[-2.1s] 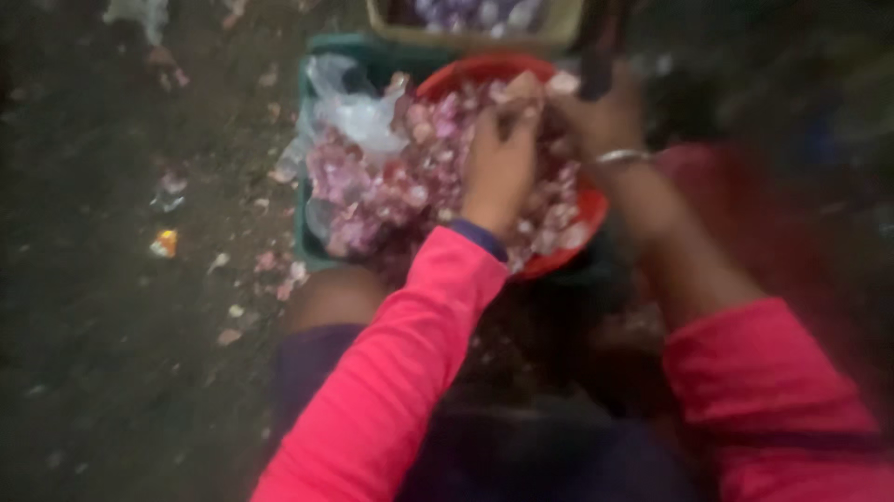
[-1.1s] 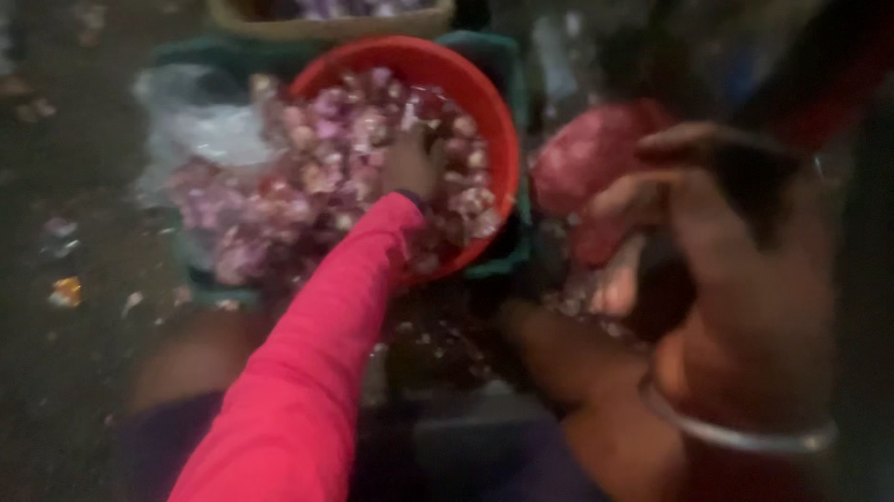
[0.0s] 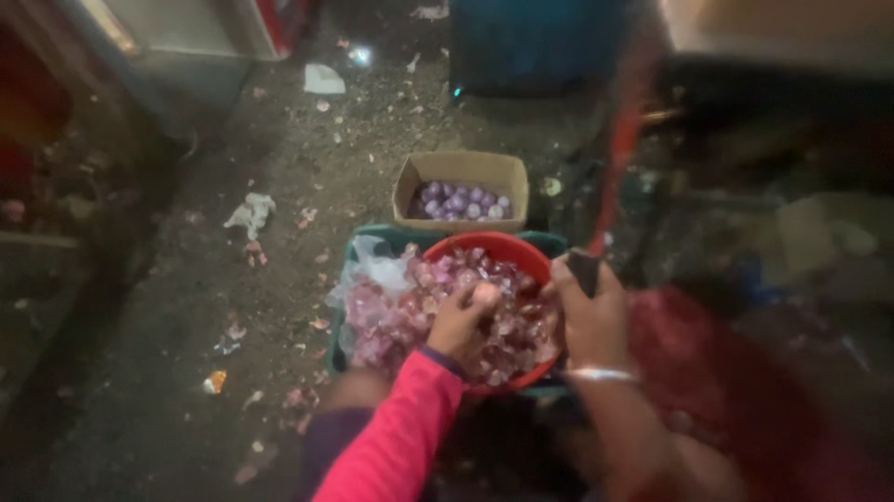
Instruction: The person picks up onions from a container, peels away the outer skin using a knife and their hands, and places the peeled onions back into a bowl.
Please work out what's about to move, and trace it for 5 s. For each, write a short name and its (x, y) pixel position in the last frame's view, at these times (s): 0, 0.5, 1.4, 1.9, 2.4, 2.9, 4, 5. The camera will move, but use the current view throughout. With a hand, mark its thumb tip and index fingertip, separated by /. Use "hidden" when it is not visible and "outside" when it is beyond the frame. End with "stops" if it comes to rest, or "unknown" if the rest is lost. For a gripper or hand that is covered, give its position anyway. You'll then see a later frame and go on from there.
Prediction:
long red-bladed knife with black handle: (610, 188) (629, 219) (610, 225) (588, 233) (572, 231) (572, 232) (579, 242) (590, 238)
small red onion: (483, 297) (494, 272) (507, 263) (500, 273) (506, 284) (516, 278) (510, 282) (517, 269)
left hand: (491, 294)/(495, 287) (505, 277)/(512, 279) (497, 265)/(517, 254) (485, 261)/(505, 278) (475, 269)/(522, 290) (500, 266)/(506, 265) (491, 265)/(506, 276) (513, 276)/(536, 264)
right hand: (557, 268)/(558, 270) (576, 293)/(571, 295) (573, 292)/(565, 292) (557, 298)/(548, 300) (533, 302)/(537, 293) (526, 309)/(536, 291) (521, 310)/(540, 290) (545, 296)/(559, 273)

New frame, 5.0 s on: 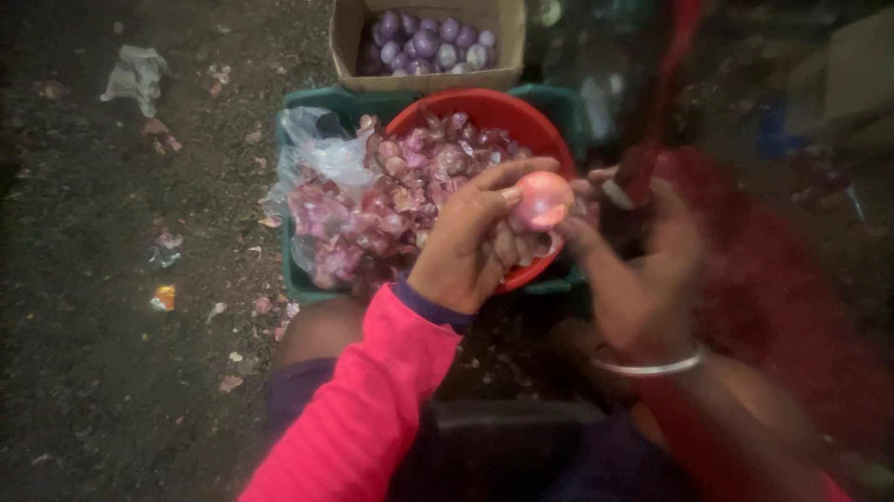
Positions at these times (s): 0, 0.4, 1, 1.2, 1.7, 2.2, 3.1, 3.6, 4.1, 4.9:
long red-bladed knife with black handle: (657, 119) (661, 122) (596, 124) (564, 120) (677, 127) (600, 126) (515, 160) (485, 170) (452, 179) (452, 188)
small red onion: (541, 201) (534, 202) (517, 209) (524, 216) (523, 223) (499, 225) (458, 211) (464, 224) (444, 218) (439, 200)
left hand: (516, 184)/(549, 160) (524, 199)/(540, 167) (513, 194)/(517, 183) (526, 201)/(529, 189) (503, 173)/(537, 165) (465, 161)/(501, 176) (388, 147)/(456, 182) (395, 141)/(491, 153) (377, 143)/(459, 145) (369, 150)/(433, 156)
right hand: (567, 219)/(592, 179) (571, 216)/(595, 179) (538, 230)/(560, 190) (531, 236)/(554, 189) (562, 211)/(596, 179) (531, 238)/(555, 196) (521, 263)/(510, 249) (517, 268)/(497, 248) (491, 293)/(466, 287) (479, 303)/(465, 321)

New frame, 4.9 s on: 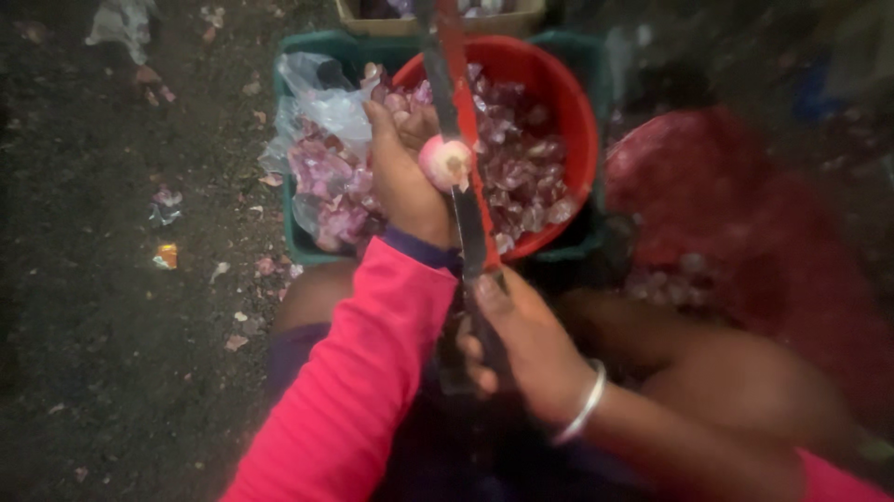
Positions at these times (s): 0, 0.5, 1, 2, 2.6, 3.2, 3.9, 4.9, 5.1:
long red-bladed knife with black handle: (461, 146) (513, 130) (678, 112) (626, 84) (613, 103) (599, 102) (670, 88) (525, 117) (527, 119)
small red onion: (446, 162) (516, 173) (516, 140) (532, 162) (544, 175) (543, 175) (575, 172) (493, 162) (490, 168)
left hand: (370, 104)/(440, 113) (463, 116)/(525, 128) (505, 120)/(525, 109) (496, 111)/(553, 147) (530, 114)/(551, 159) (513, 105)/(547, 132) (421, 100)/(491, 112) (418, 96)/(501, 134) (418, 93)/(496, 149)
right hand: (488, 271)/(472, 290) (531, 218)/(505, 252) (686, 154)/(625, 176) (551, 189)/(579, 145) (537, 213)/(575, 152) (540, 210)/(584, 135) (566, 196)/(619, 141) (545, 213)/(542, 190) (540, 212)/(538, 191)

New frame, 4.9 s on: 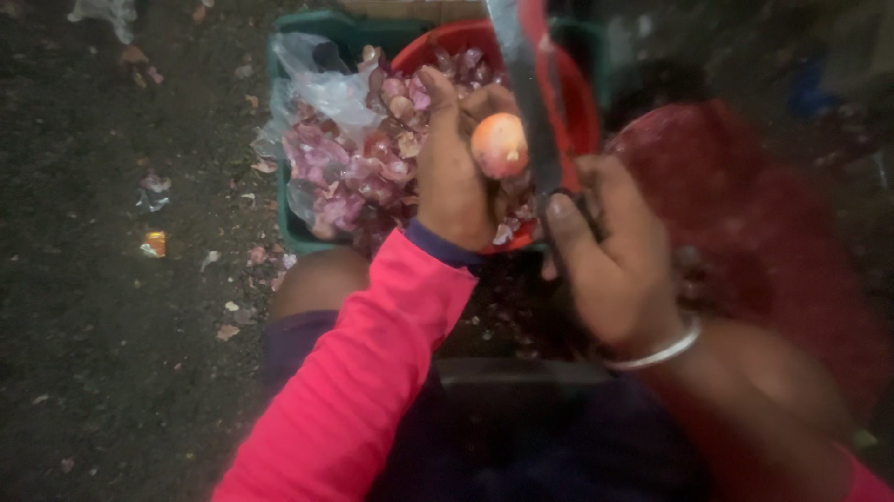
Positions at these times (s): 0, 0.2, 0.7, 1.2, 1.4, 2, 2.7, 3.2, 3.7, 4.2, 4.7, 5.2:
long red-bladed knife with black handle: (536, 98) (539, 99) (531, 112) (525, 123) (534, 119) (498, 119) (530, 109) (505, 122) (809, 82) (711, 57) (683, 51) (658, 71)
small red onion: (500, 145) (498, 152) (498, 165) (504, 154) (521, 164) (499, 148) (523, 153) (503, 151) (523, 106) (497, 106) (522, 109) (535, 100)
left hand: (424, 72)/(510, 115) (424, 69)/(505, 131) (435, 69)/(524, 99) (439, 80)/(518, 99) (467, 95)/(537, 113) (431, 81)/(505, 102) (456, 91)/(539, 107) (447, 89)/(514, 103) (500, 99)/(516, 72) (443, 64)/(518, 105) (480, 74)/(534, 102) (509, 84)/(548, 102)
right hand: (554, 199)/(552, 175) (550, 198)/(548, 176) (539, 208)/(532, 190) (519, 236)/(510, 218) (533, 220)/(520, 191) (505, 237)/(496, 224) (536, 203)/(512, 185) (531, 213)/(506, 216) (832, 135)/(711, 152) (726, 139)/(654, 161) (697, 136)/(633, 157) (630, 149)/(614, 147)

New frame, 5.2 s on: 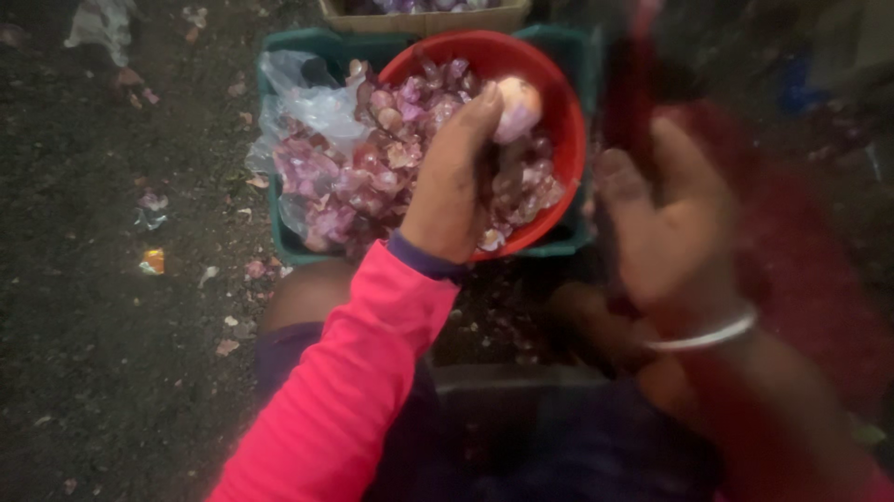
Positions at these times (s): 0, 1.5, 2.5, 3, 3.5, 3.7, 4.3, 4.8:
long red-bladed knife with black handle: (629, 77) (568, 9) outside outside outside outside outside outside
small red onion: (514, 109) (555, 114) (556, 113) (553, 112) (564, 144) (576, 156) (558, 177) (539, 141)
left hand: (487, 94)/(527, 110) (575, 165)/(562, 70) (575, 155)/(559, 71) (566, 154)/(555, 67) (576, 176)/(579, 103) (581, 186)/(597, 116) (513, 174)/(587, 114) (501, 139)/(546, 95)
right hand: (605, 154)/(592, 153) (596, 148)/(594, 130) (609, 135)/(620, 102) (607, 138)/(630, 104) (629, 138)/(652, 119) (642, 138)/(658, 119) (648, 131)/(665, 117) (605, 151)/(613, 127)

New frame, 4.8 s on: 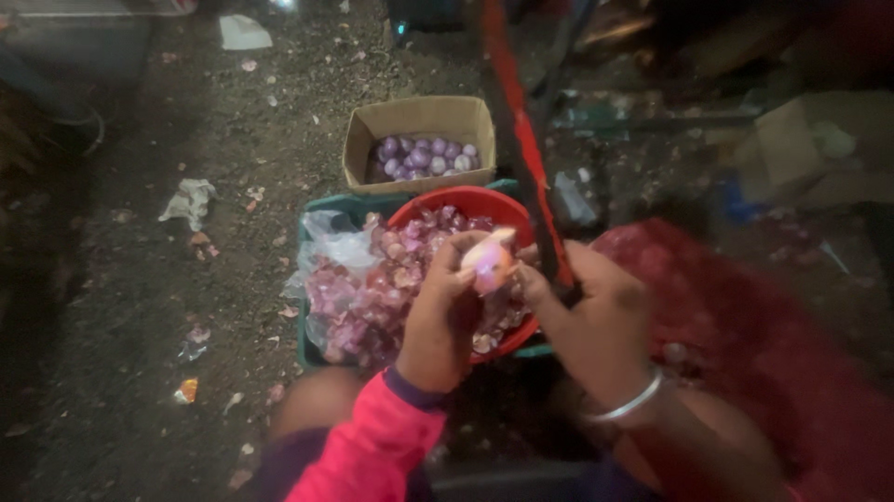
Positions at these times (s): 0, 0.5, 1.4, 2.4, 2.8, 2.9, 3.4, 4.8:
long red-bladed knife with black handle: (528, 153) (443, 212) hidden (424, 198) (434, 205) (432, 204) (446, 186) (558, 170)
small red onion: (487, 266) (478, 246) (477, 248) (481, 244) (483, 246) (484, 246) (489, 247) (508, 272)
left hand: (461, 266)/(490, 238) (474, 261)/(471, 229) (464, 255)/(478, 231) (469, 256)/(477, 231) (472, 258)/(475, 230) (473, 258)/(475, 230) (479, 261)/(482, 235) (477, 261)/(525, 253)
right hand: (526, 269)/(531, 254) (519, 286)/(515, 259) (528, 267)/(524, 246) (520, 270)/(519, 259) (522, 272)/(519, 256) (521, 276)/(517, 257) (528, 273)/(528, 247) (532, 282)/(531, 270)

